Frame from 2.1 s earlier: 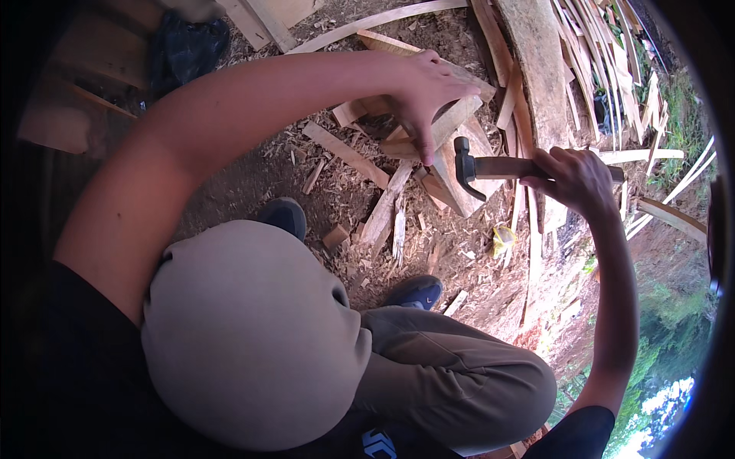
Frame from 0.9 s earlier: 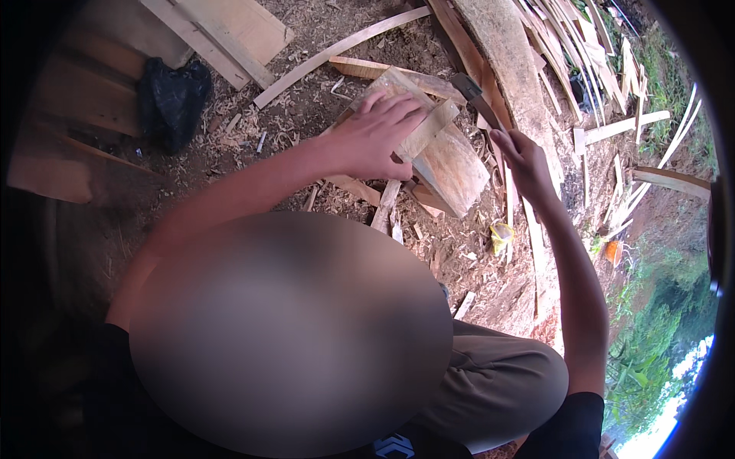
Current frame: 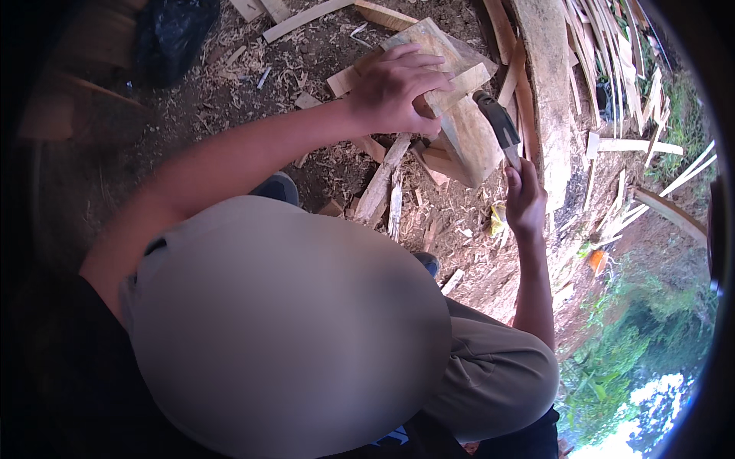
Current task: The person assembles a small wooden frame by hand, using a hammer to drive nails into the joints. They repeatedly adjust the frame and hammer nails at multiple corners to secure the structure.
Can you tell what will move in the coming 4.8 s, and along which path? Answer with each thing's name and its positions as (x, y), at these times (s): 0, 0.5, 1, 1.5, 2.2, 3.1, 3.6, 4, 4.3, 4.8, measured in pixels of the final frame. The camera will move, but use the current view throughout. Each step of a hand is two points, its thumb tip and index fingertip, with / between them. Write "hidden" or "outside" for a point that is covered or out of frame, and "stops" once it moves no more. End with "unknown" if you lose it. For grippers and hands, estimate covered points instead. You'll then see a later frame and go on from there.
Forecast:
claw hammer with wooden handle: (506, 142) (504, 156) (504, 161) (531, 173) (501, 149) (513, 165) (514, 178) (503, 141) (524, 143) (504, 180)
left hand: (435, 115)/(445, 85) (434, 117)/(444, 87) (434, 118)/(438, 95) (432, 118)/(437, 97) (437, 102)/(424, 101) (424, 117)/(475, 68) (422, 121)/(473, 67) (424, 122)/(474, 72) (421, 125)/(475, 70) (423, 123)/(473, 64)
right hand: (509, 168)/(514, 159) (505, 173)/(514, 165) (507, 178)/(516, 165) (524, 175)/(533, 161) (507, 169)/(515, 158) (507, 170)/(514, 158) (507, 171)/(512, 158) (513, 164)/(511, 154) (522, 162)/(518, 159) (503, 188)/(518, 171)

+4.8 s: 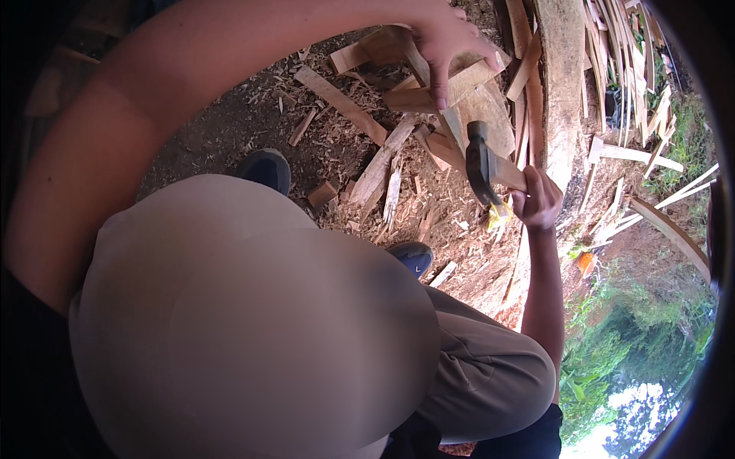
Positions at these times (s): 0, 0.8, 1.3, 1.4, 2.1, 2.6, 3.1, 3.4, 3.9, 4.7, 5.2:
claw hammer with wooden handle: (509, 176) (516, 133) (551, 142) (552, 154) (521, 108) (519, 95) (516, 93) (518, 92) (509, 90) (502, 88) (494, 87)
small square wooden frame: (444, 78) (442, 75) (439, 77) (442, 79) (435, 81) (437, 78) (441, 74) (446, 75) (437, 66) stops
left hand: (432, 108)/(488, 53) (426, 108)/(487, 58) (426, 113)/(489, 53) (423, 112)/(489, 50) (427, 117)/(493, 53) (418, 100)/(493, 57) (407, 104)/(496, 54) (437, 118)/(500, 51) (433, 97)/(491, 40) (436, 89)/(496, 36) (437, 88)/(499, 38)
right hand: (508, 183)/(523, 168) (519, 152)/(539, 137) (555, 175)/(558, 167) (564, 185)/(569, 174) (570, 130)/(539, 106) (555, 112)/(532, 90) (544, 103)/(549, 85) (536, 112)/(569, 94) (526, 95)/(533, 70) (516, 101)/(536, 84) (525, 87)/(530, 83)

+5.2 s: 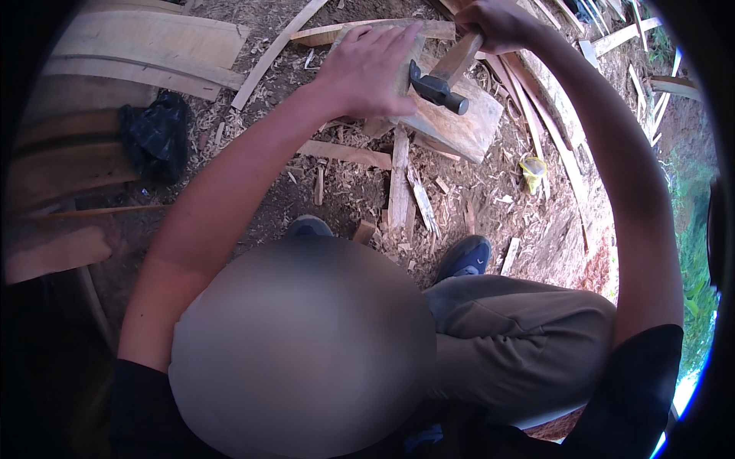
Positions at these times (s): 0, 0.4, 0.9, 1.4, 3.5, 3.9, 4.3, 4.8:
claw hammer with wooden handle: (457, 60) (468, 62) (471, 60) (488, 80) (447, 34) (477, 38) (504, 55) (501, 62)
small square wooden frame: (388, 80) (394, 79) (397, 77) (398, 84) (402, 89) (423, 92) (442, 90) (443, 95)
left hand: (404, 96)/(419, 19) (416, 97)/(429, 25) (416, 96)/(430, 19) (421, 113)/(428, 33) (392, 124)/(407, 40) (428, 138)/(403, 110) (443, 158)/(431, 128) (452, 130)/(462, 56)
right hand: (482, 42)/(483, 35) (480, 47)/(487, 43) (478, 41)/(493, 44) (508, 62)/(518, 64) (410, 49)/(446, 58) (445, 52)/(454, 58) (480, 63)/(478, 65) (477, 74)/(480, 66)

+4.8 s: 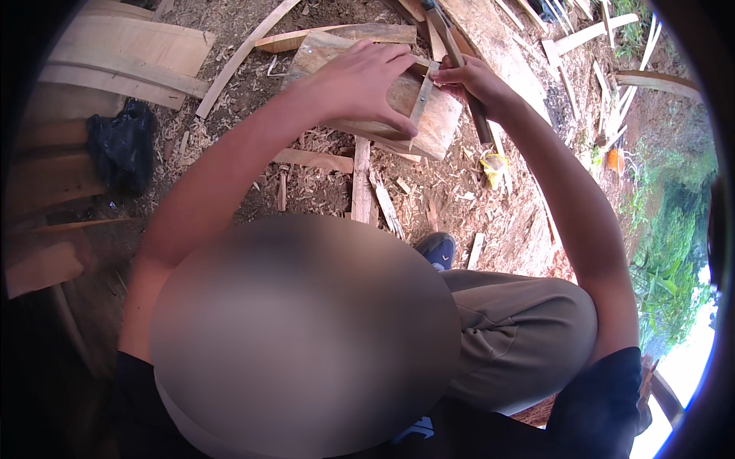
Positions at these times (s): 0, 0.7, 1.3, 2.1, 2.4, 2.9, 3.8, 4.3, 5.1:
claw hammer with wooden handle: (458, 63) (507, 94) (462, 121) (426, 126) (427, 121) (447, 108) (440, 117) (437, 127) (440, 118)
small square wooden frame: (400, 98) (399, 93) (401, 103) (400, 107) (395, 102) (407, 99) (401, 105) (395, 113) (398, 130)
left hand: (409, 131)/(419, 58) (407, 136)/(423, 57) (420, 134)/(421, 46) (422, 128)/(420, 44) (425, 132)/(416, 45) (434, 129)/(412, 65) (430, 132)/(416, 51) (419, 149)/(415, 64) (423, 151)/(391, 78)
right hand: (433, 76)/(437, 67) (510, 122)/(502, 91) (449, 138)/(465, 95) (390, 132)/(412, 107) (403, 148)/(439, 108) (444, 143)/(459, 104) (428, 152)/(450, 110) (429, 161)/(453, 120) (439, 172)/(435, 131)

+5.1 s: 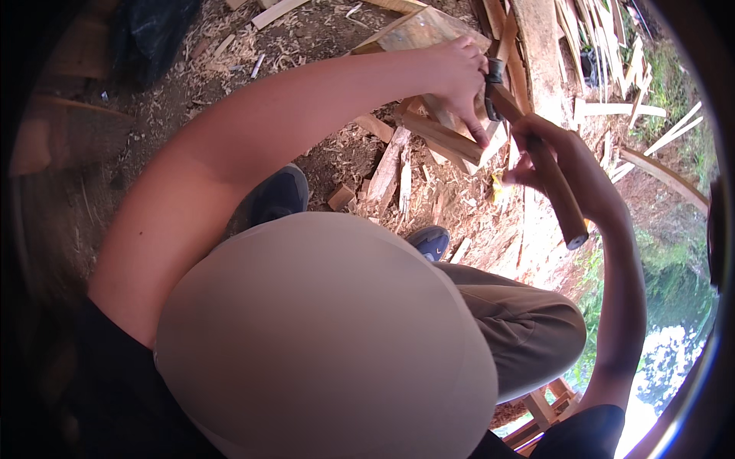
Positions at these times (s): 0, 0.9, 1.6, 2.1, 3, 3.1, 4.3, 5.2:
claw hammer with wooden handle: (526, 133) (539, 100) (530, 78) (526, 73) (543, 107) (549, 109) (503, 190) (505, 161)
small square wooden frame: (454, 122) (471, 124) (477, 125) (473, 127) (477, 128) (468, 129) (462, 148) (449, 103)
wide thick wooden plank: (442, 80) (442, 80) (442, 80) (442, 80) (442, 80) (442, 80) (449, 98) (488, 85)
left hand: (475, 150)/(462, 74) (503, 141)/(468, 138) (500, 133)/(474, 147) (500, 134)/(472, 135) (489, 121)/(479, 113) (426, 66)/(421, 41) (393, 95)/(452, 58) (389, 71)/(437, 9)
right hand: (508, 175)/(515, 141) (538, 70)/(520, 94) (541, 28)/(528, 71) (519, 22)/(516, 63) (545, 74)/(532, 111) (547, 75)/(529, 110) (480, 225)/(498, 229) (509, 187)/(513, 191)

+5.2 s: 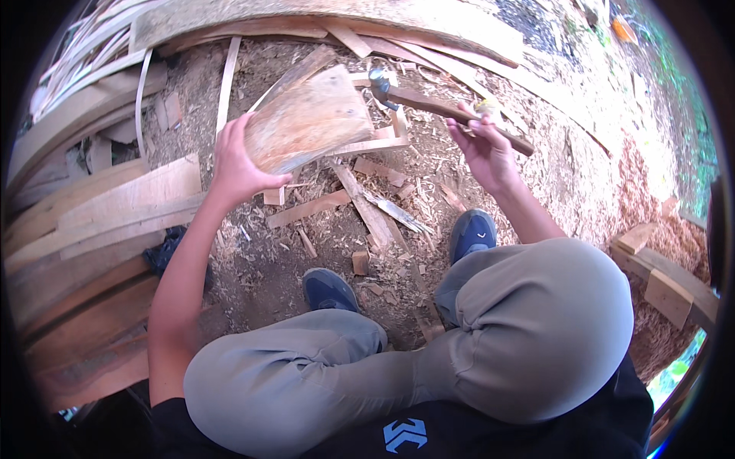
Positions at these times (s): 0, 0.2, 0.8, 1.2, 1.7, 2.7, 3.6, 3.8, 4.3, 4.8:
claw hammer with wooden handle: (442, 108) (444, 114) (474, 99) (363, 83) (224, 205) (318, 197) (353, 157) (362, 150) (358, 154) (355, 148)
small square wooden frame: (370, 115) (375, 114) (463, 160) (372, 155) (272, 263) (332, 237) (335, 223) stops
wide thick wooden plank: (304, 122) (296, 104) (280, 113) (253, 117) (191, 208) (257, 202) (271, 148) (272, 137) (270, 111) (275, 119)
left hand: (283, 175)/(250, 113) (274, 168)/(232, 109) (279, 157)/(244, 102) (271, 145)/(241, 89) (285, 221)/(263, 186) (269, 194)/(250, 180) (289, 174)/(277, 144) (284, 162)/(275, 123) (272, 129)/(274, 88) (284, 147)/(275, 103)
right hand: (474, 123)/(483, 121) (471, 122)/(477, 122) (471, 85)/(461, 73) (364, 17)/(359, 9) (201, 180)/(217, 158) (312, 165)/(318, 154) (346, 122)/(354, 120) (352, 116)/(358, 115) (347, 115)/(354, 126) (314, 125)/(328, 135)

